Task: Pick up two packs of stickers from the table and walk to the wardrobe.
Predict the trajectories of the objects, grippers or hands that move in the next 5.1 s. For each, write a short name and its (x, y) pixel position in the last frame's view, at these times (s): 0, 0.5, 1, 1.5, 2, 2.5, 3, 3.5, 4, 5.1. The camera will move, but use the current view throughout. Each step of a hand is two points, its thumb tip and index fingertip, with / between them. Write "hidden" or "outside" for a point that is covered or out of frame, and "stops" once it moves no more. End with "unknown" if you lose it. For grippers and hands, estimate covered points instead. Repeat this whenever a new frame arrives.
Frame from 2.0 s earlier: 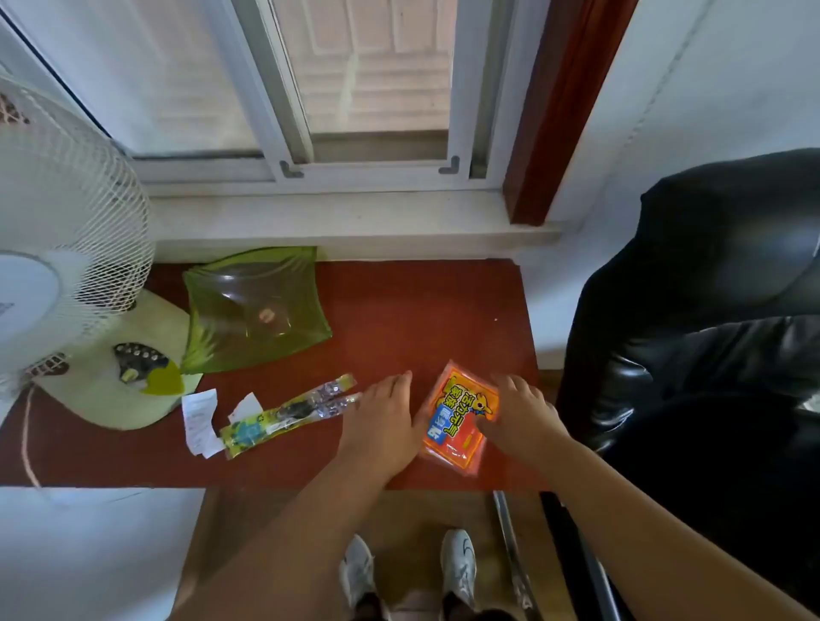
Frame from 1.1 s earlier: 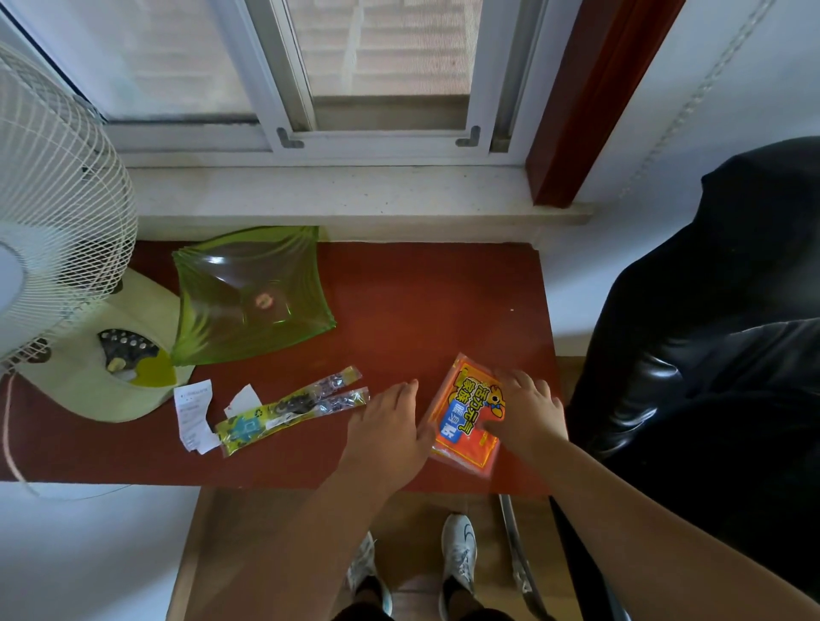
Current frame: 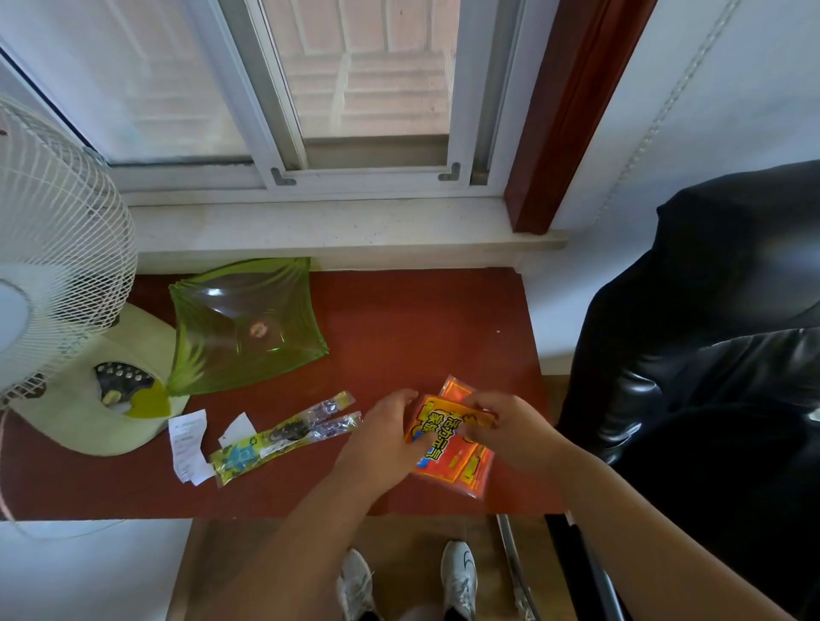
orange sticker pack: (443, 437) (407, 423) (396, 418) (396, 410) (417, 376) (505, 400) outside hidden hidden hidden
orange sticker pack: (473, 464) (467, 437) (470, 431) (497, 426) (540, 385) (628, 496) outside hidden hidden hidden
left hand: (432, 431)/(414, 392) (398, 421)/(392, 411) (383, 417)/(376, 413) (384, 407)/(379, 399) (404, 366)/(403, 343) (491, 378)/(504, 367) outside unknown
right hand: (458, 429)/(459, 426) (466, 423)/(493, 404) (469, 457)/(515, 411) (522, 440)/(520, 439) (563, 386)/(553, 373) (623, 509)/(654, 495) outside unknown

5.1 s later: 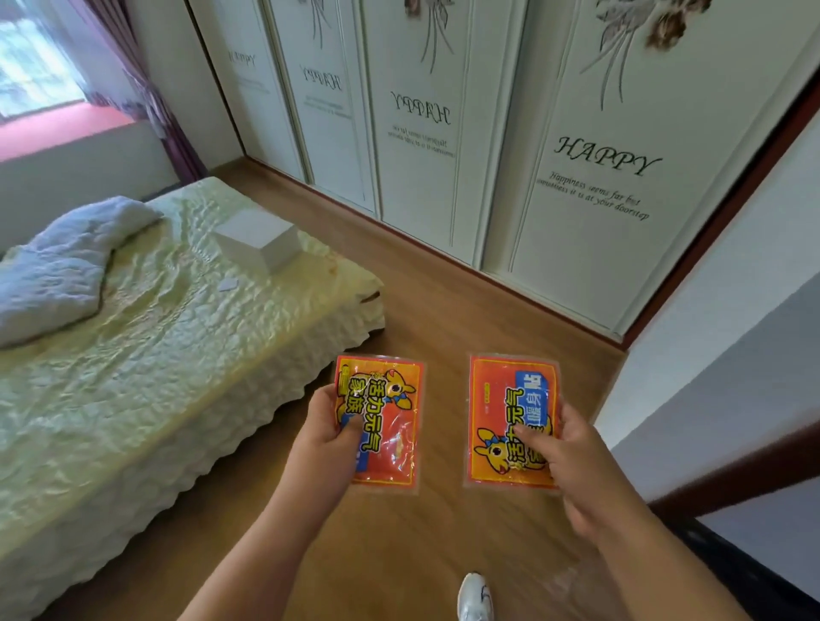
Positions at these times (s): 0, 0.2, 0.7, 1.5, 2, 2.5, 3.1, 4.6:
orange sticker pack: (378, 423) (395, 351) (390, 257) (356, 180) (383, 137) (405, 124) (377, 92) (279, 73)
orange sticker pack: (512, 421) (514, 347) (476, 262) (430, 187) (441, 142) (459, 129) (416, 93) (307, 72)
left hand: (359, 416)/(361, 389) (378, 346)/(379, 325) (378, 257)/(380, 238) (347, 179)/(349, 167) (374, 134)/(375, 125) (396, 122)/(398, 114) (369, 90)/(370, 86) (273, 74)/(270, 68)
right hand: (512, 426)/(516, 405) (516, 348)/(518, 331) (475, 261)/(479, 253) (428, 187)/(432, 182) (441, 142)/(442, 137) (459, 129)/(461, 125) (417, 93)/(418, 89) (308, 71)/(306, 70)

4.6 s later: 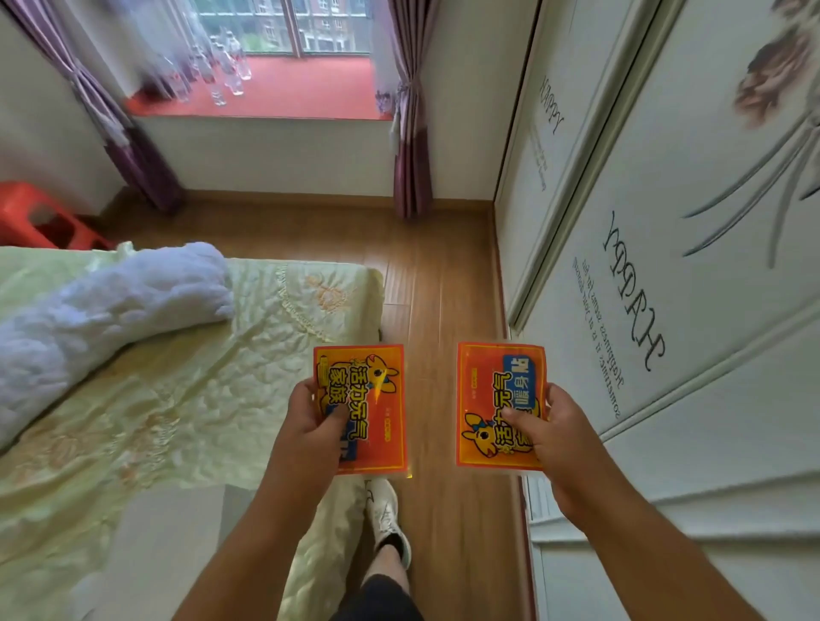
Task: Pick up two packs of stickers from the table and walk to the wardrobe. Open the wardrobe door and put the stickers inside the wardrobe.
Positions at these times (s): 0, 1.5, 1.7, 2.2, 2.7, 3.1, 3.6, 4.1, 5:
orange sticker pack: (361, 408) (486, 80) (525, 73) (546, 95) (559, 72) (560, 81) (568, 71) (570, 66) (582, 78)
orange sticker pack: (501, 405) (545, 124) (579, 131) (566, 136) (565, 115) (567, 101) (574, 88) (577, 84) (589, 95)
white floral sliding wardrobe door: (679, 256) (679, 256) (679, 256) (679, 256) (679, 256) (679, 256) outside outside outside
left hand: (340, 404)/(345, 382) (477, 77)/(484, 66) (518, 70)/(528, 58) (544, 90)/(554, 82) (561, 75)/(573, 73) (559, 83)/(578, 72) (564, 75)/(578, 56) (567, 70)/(582, 51) (580, 82)/(597, 62)
right hand: (504, 408)/(507, 390) (546, 108)/(551, 102) (574, 117)/(583, 112) (558, 127)/(574, 120) (559, 102)/(586, 104) (564, 88)/(591, 90) (627, 70)/(686, 27) (635, 93)/(696, 32) (660, 121)/(739, 67)

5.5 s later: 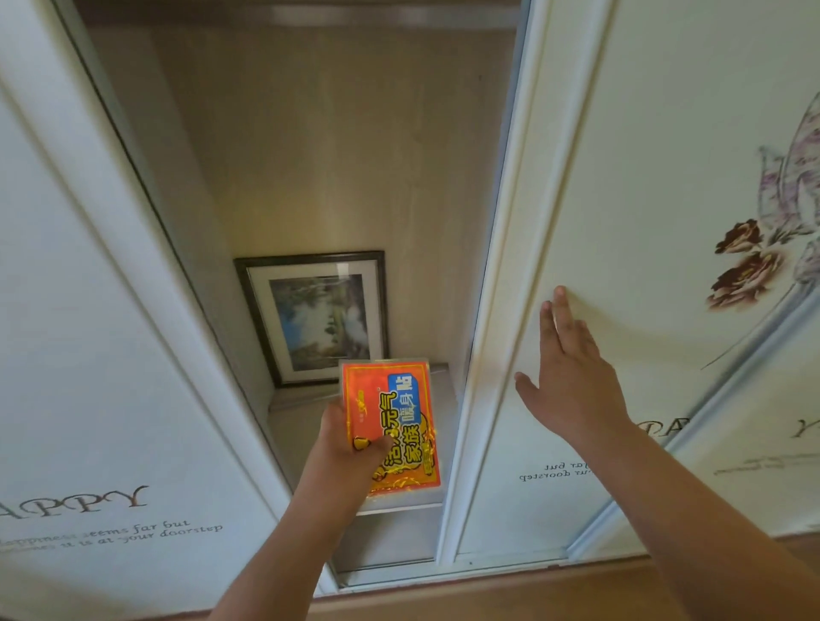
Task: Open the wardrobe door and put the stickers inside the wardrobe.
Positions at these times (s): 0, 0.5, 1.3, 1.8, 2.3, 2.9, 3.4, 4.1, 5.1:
orange sticker pack: (388, 430) (454, 414) (469, 428) (386, 420) (367, 420) (372, 444) (383, 461) stops
orange sticker pack: (391, 426) (448, 412) (459, 428) (420, 437) (415, 430) (435, 440) (441, 464) stops
white floral sliding wardrobe door: (647, 269) (696, 259) (693, 259) (572, 444) stops
left hand: (388, 439)/(373, 409) (464, 419)/(451, 389) (485, 435)/(468, 407) (431, 435)/(405, 405) (382, 433)/(371, 403) (365, 450)/(359, 427) (378, 466)/(372, 447) (375, 469)/(350, 453) (393, 356)/(392, 338)
right hand: (516, 373)/(551, 303) (549, 384)/(549, 322) (563, 399)/(561, 361) (444, 431)/(450, 432) (425, 418)/(428, 418) (447, 436)/(443, 428) (457, 465)/(474, 461) (435, 445)/(442, 428) (440, 354)/(469, 333)

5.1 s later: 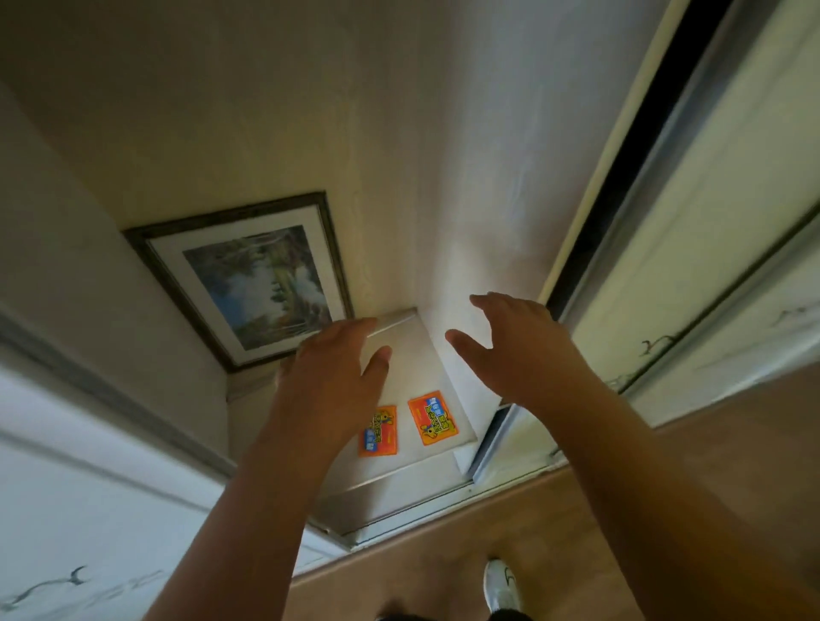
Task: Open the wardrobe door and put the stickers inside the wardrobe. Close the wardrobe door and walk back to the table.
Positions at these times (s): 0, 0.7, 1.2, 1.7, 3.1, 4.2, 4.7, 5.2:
left hand: (385, 344)/(376, 317) outside/(819, 416) outside outside outside outside outside outside
right hand: (446, 329)/(471, 291) outside outside outside outside outside outside outside

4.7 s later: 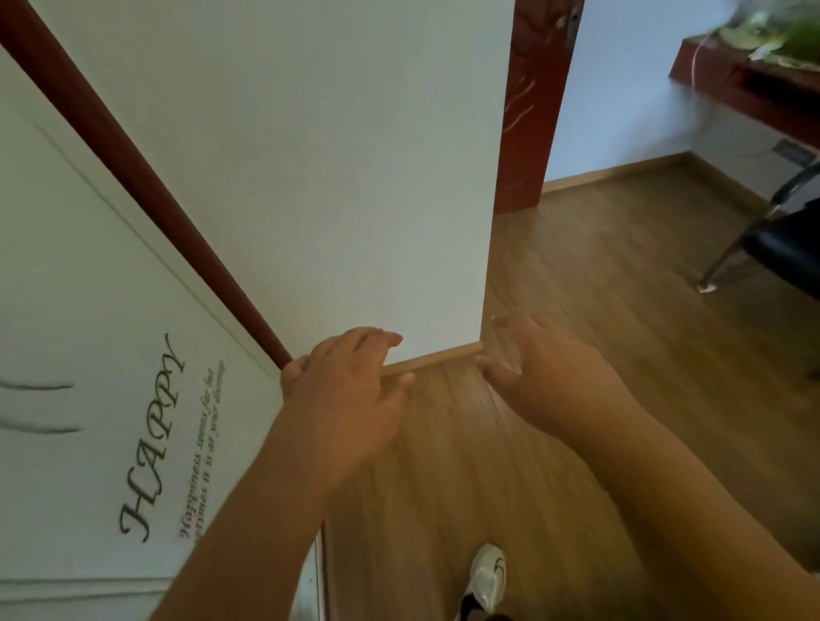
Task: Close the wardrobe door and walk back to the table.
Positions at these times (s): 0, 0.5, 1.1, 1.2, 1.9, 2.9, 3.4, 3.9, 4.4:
left hand: (413, 365)/(399, 322) (521, 216)/(507, 195) (639, 100)/(648, 88) (655, 92)/(666, 80) (747, 34)/(744, 28) outside outside outside outside
right hand: (473, 351)/(491, 310) (565, 219)/(587, 197) (670, 121)/(709, 112) (687, 117)/(729, 108) (785, 46)/(813, 37) (798, 4)/outside outside outside outside

